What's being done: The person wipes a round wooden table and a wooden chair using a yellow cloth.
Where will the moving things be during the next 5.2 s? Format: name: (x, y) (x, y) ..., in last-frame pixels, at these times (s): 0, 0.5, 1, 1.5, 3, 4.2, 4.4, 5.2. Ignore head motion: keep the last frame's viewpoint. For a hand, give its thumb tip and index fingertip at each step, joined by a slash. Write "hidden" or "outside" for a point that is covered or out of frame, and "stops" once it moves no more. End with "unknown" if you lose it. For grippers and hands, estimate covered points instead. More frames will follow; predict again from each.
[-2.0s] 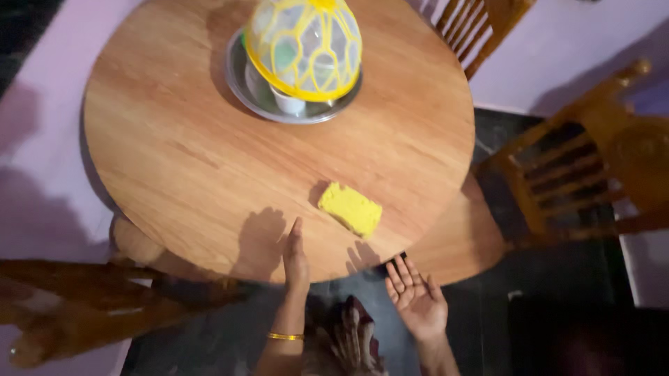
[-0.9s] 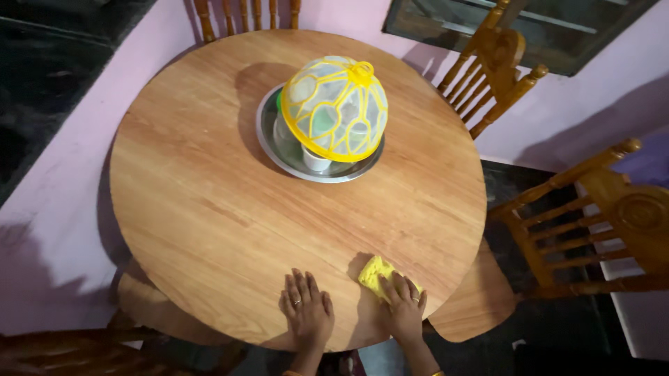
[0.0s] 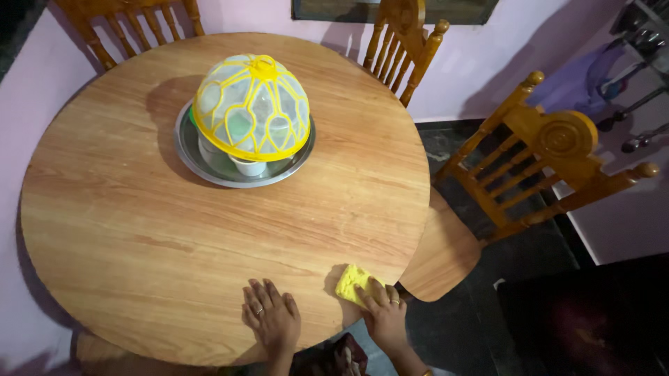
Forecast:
yellow cloth: (360, 287) (358, 271) (330, 313) (351, 260) (297, 287) (368, 263) (367, 266) (274, 338)
left hand: (288, 295)/(265, 280) (293, 280)/(266, 268) (301, 320)/(271, 308) (284, 355)/(267, 345) (298, 259)/(280, 242) (299, 266)/(285, 243) (297, 270)/(283, 247) outside/(246, 358)
right hand: (363, 311)/(358, 287) (365, 295)/(359, 270) (343, 336)/(330, 313) (354, 279)/(351, 255) (309, 306)/(297, 289) (365, 279)/(370, 262) (364, 282)/(369, 264) (285, 351)/(278, 326)

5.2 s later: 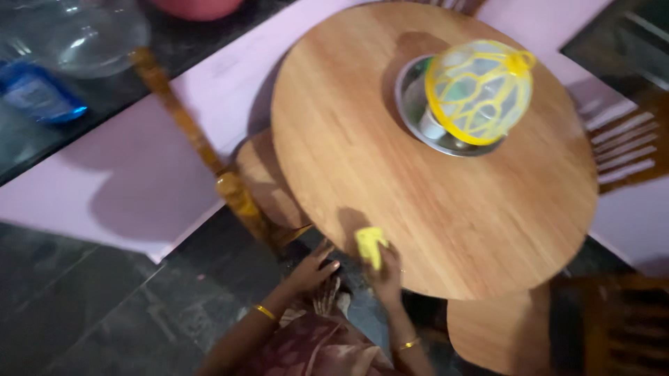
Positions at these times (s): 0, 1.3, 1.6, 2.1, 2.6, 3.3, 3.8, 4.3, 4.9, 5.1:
yellow cloth: (371, 247) outside outside (74, 253) (66, 309) outside outside outside hidden hidden
wooden chair: (246, 193) (225, 237) (214, 253) (229, 289) (229, 345) outside outside outside outside outside
left hand: (338, 265)/(334, 243) outside outside (105, 268)/(97, 241) (107, 319)/(114, 282) outside outside unknown
right hand: (367, 262)/(379, 243) (234, 299)/(253, 274) (233, 320)/(254, 295) outside/(279, 351) outside outside unknown

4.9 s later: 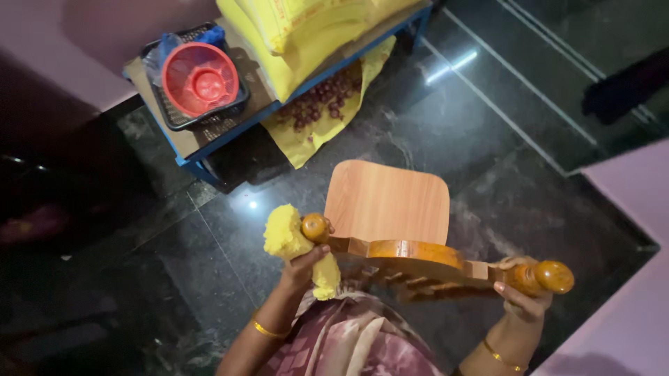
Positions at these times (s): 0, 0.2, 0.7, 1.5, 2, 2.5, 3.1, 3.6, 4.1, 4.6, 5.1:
yellow cloth: (298, 248) (304, 248) (294, 227) (255, 245) outside outside outside outside outside outside outside
wooden chair: (395, 249) (394, 255) (373, 251) (366, 260) (326, 287) stops
left hand: (326, 251)/(320, 222) (332, 253)/(328, 223) (320, 233)/(321, 213) (268, 248)/(267, 215) (167, 375)/(207, 356) outside outside outside outside outside outside
right hand: (496, 283)/(512, 267) (496, 301)/(517, 281) (462, 319)/(479, 302) (449, 311)/(477, 304) (353, 319)/(355, 314) (245, 344)/(249, 337) outside (91, 354)/(98, 351) outside outside outside

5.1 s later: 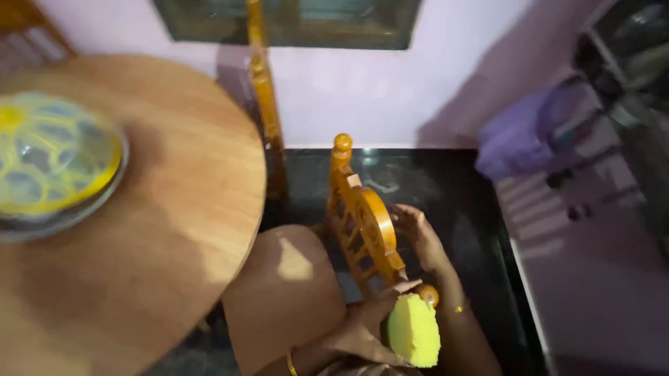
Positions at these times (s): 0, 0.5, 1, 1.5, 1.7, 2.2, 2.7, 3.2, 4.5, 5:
yellow cloth: (414, 330) (403, 295) (364, 321) outside outside outside outside hidden hidden hidden
wooden chair: (345, 261) (309, 247) (283, 282) (277, 297) (289, 325) outside outside outside hidden outside
left hand: (404, 364)/(415, 294) (391, 293)/(383, 270) (345, 334)/(343, 321) outside/(285, 371) outside outside outside unknown
right hand: (423, 214)/(398, 208) (327, 182)/(309, 191) (315, 184)/(296, 196) (322, 201)/(297, 214) (330, 230)/(304, 231) (264, 326)/(235, 335) outside outside unknown

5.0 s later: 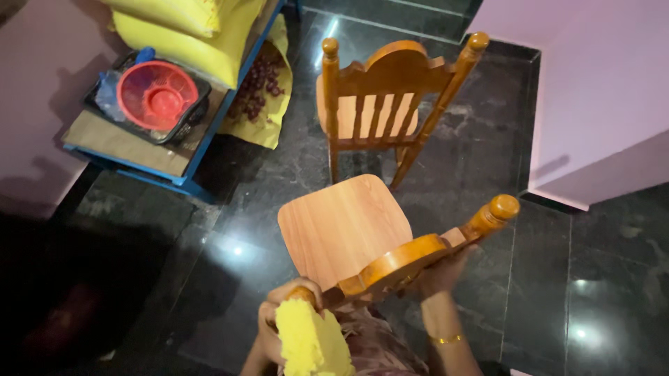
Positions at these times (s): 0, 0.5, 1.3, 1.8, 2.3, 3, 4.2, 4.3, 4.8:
yellow cloth: (311, 341) outside outside outside outside (465, 262) (400, 49) (392, 59) (374, 73)
wooden chair: (382, 104) (382, 104) (382, 104) (382, 104) (382, 104) (382, 104) (396, 73) (387, 74) (387, 84)
wooden chair: (371, 256) (322, 273) (310, 321) (313, 326) (306, 329) (306, 329) (306, 329) hidden hidden
left hand: (321, 343)/(311, 323) outside/(224, 360) outside outside outside (486, 276)/(465, 250) (401, 63)/(380, 30) (394, 74)/(378, 43) (387, 77)/(380, 58)
right hand: (477, 251)/(446, 234) (418, 269)/(394, 249) (406, 321)/(378, 305) (389, 339)/(374, 343) (462, 315)/(449, 317) (479, 208)/(466, 209) (454, 63)/(460, 53) (447, 69)/(453, 63) (443, 90)/(450, 84)

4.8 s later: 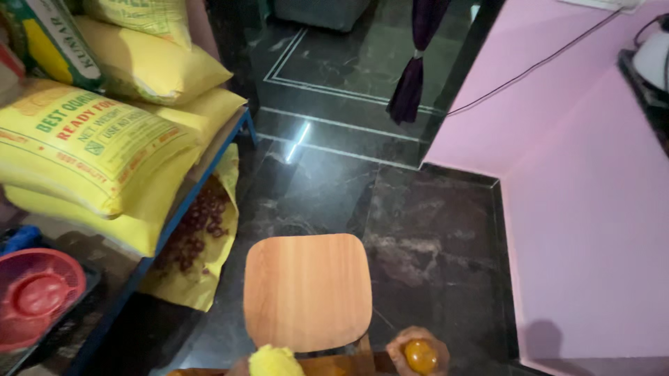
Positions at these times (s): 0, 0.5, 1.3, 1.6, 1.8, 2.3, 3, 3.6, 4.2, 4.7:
yellow cloth: (274, 362) outside outside outside outside outside outside outside outside outside
wooden chair: (310, 324) (300, 346) outside outside outside outside outside outside outside outside
left hand: (298, 365)/(285, 325) outside outside outside outside outside outside outside outside outside
right hand: (392, 349)/(401, 342) (410, 343)/(413, 337) outside outside outside outside outside outside outside outside

